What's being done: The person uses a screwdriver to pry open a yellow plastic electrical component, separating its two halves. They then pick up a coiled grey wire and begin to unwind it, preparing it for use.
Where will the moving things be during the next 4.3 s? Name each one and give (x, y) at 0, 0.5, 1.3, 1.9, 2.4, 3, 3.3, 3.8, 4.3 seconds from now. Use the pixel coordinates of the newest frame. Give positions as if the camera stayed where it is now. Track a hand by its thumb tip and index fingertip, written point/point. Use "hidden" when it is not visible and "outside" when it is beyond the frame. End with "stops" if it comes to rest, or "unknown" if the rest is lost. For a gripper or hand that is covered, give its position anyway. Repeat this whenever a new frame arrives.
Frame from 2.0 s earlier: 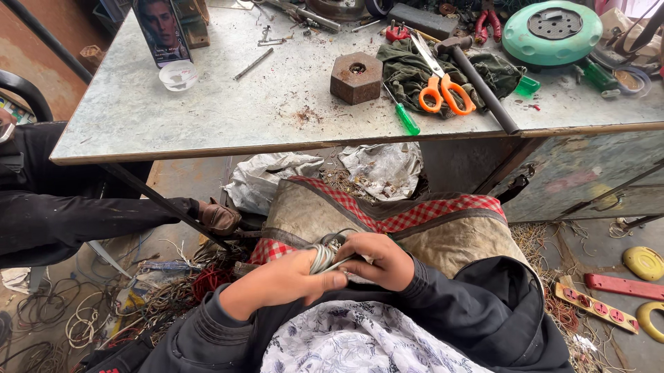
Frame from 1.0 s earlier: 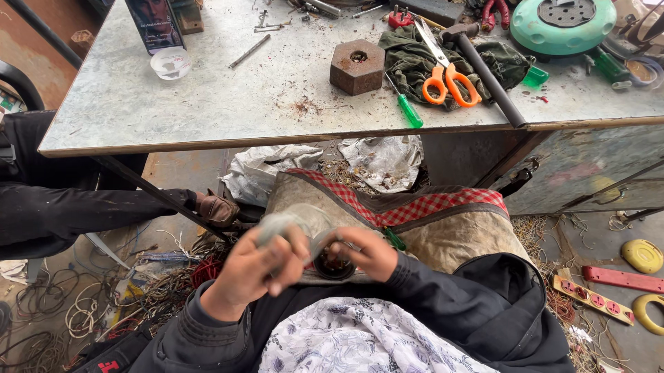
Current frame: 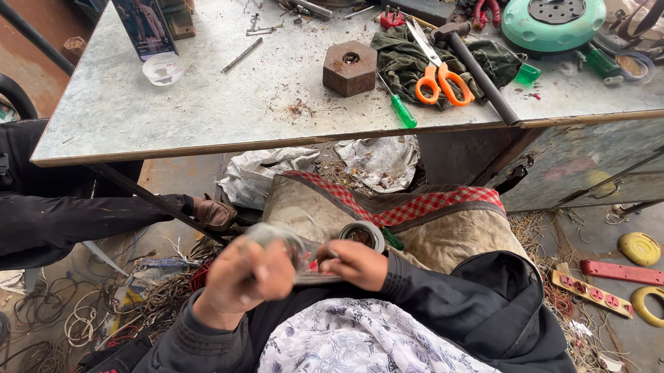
coiled grey wire: (276, 245) (327, 273) (309, 268) (318, 265) (277, 219) (225, 206) (311, 263) (309, 243) (253, 213)
left hand: (249, 247)/(258, 275) (342, 289)/(320, 306) (301, 279)/(320, 295) (328, 284)/(335, 297) (307, 232)/(313, 205) (257, 218)/(231, 168) (307, 291)/(340, 285) (318, 251)/(338, 260) (286, 244)/(269, 176)
right hand: (323, 270)/(313, 260) (347, 257)/(344, 249) (343, 256)/(337, 248) (346, 263)/(339, 251) (337, 280)/(330, 266) (326, 284)/(317, 270) (352, 251)/(348, 245) (357, 259)/(349, 249) (328, 291)/(319, 281)

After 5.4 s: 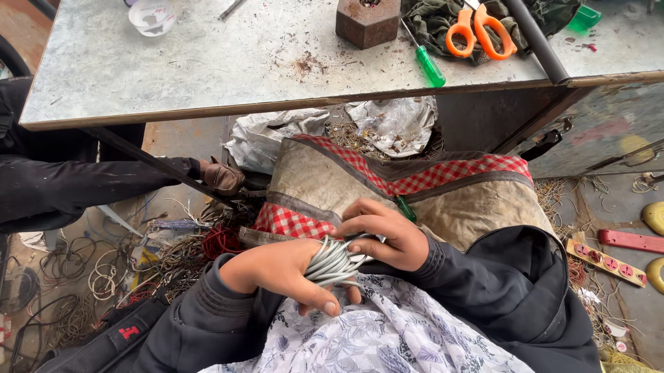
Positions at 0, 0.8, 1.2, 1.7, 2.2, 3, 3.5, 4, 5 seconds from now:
coiled grey wire: (334, 262) (331, 221) (336, 216) (310, 200) (302, 209) (339, 260) (255, 178) (271, 183) (241, 186)
round white spool with metal terminals: hidden (355, 242) (363, 238) (363, 202) hidden hidden (336, 207) (353, 191) (355, 197)
left hand: (328, 309)/(344, 297) (334, 223)/(341, 227) (343, 222)/(349, 220) (282, 189)/(306, 189) (273, 191)/(289, 204) (300, 232)/(306, 259) (214, 161)/(232, 177) (261, 169)/(269, 180) (202, 166)/(229, 184)
right hand: (350, 250)/(336, 232) (355, 222)/(344, 199) (362, 213)/(352, 191) (338, 231)/(335, 199) (365, 213)/(349, 184) (325, 250)/(318, 187) (346, 209)/(340, 183) (363, 192)/(362, 164) (363, 206)/(356, 169)

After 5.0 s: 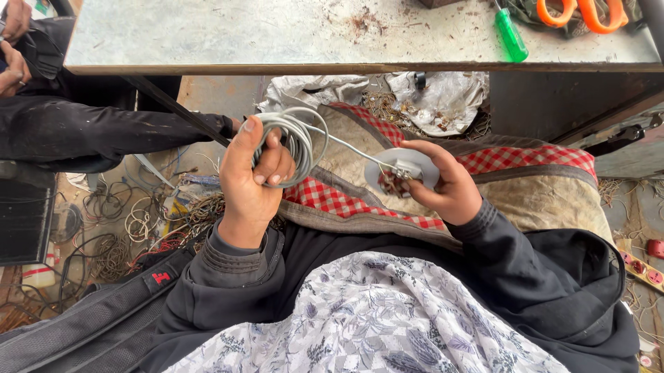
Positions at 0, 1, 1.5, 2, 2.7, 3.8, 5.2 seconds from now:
coiled grey wire: (284, 147) (339, 234) (327, 223) (320, 207) (324, 196) (330, 209) (384, 200)
left hand: (246, 121)/(271, 143) (336, 226)/(346, 235) (316, 205)/(320, 227) (308, 187)/(320, 207) (315, 184)/(335, 181) (333, 206)/(335, 200) (386, 197)/(390, 190)
right hand: (408, 184)/(406, 142) (357, 222)/(346, 163) (388, 209)/(330, 180) (341, 223)/(319, 175) (352, 178)/(344, 165) (358, 196)/(344, 192) (413, 193)/(403, 180)

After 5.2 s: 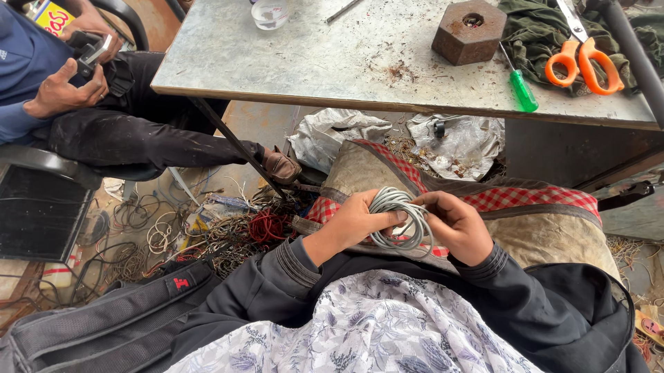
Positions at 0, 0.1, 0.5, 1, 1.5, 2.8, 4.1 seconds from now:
coiled grey wire: (399, 220) (402, 219) (400, 208) (392, 207) (388, 206) (401, 229) (399, 228)
left hand: (402, 216)/(406, 211) (404, 215)/(407, 210) (402, 209)/(403, 198) (386, 208)/(399, 190) (382, 206)/(394, 193) (403, 228)/(398, 220) (402, 224)/(400, 208)
right hand: (427, 216)/(417, 204) (428, 211)/(420, 205) (431, 208)/(426, 200) (435, 205)/(421, 199) (420, 215)/(416, 195) (450, 252)/(439, 234) (422, 209)/(424, 192)

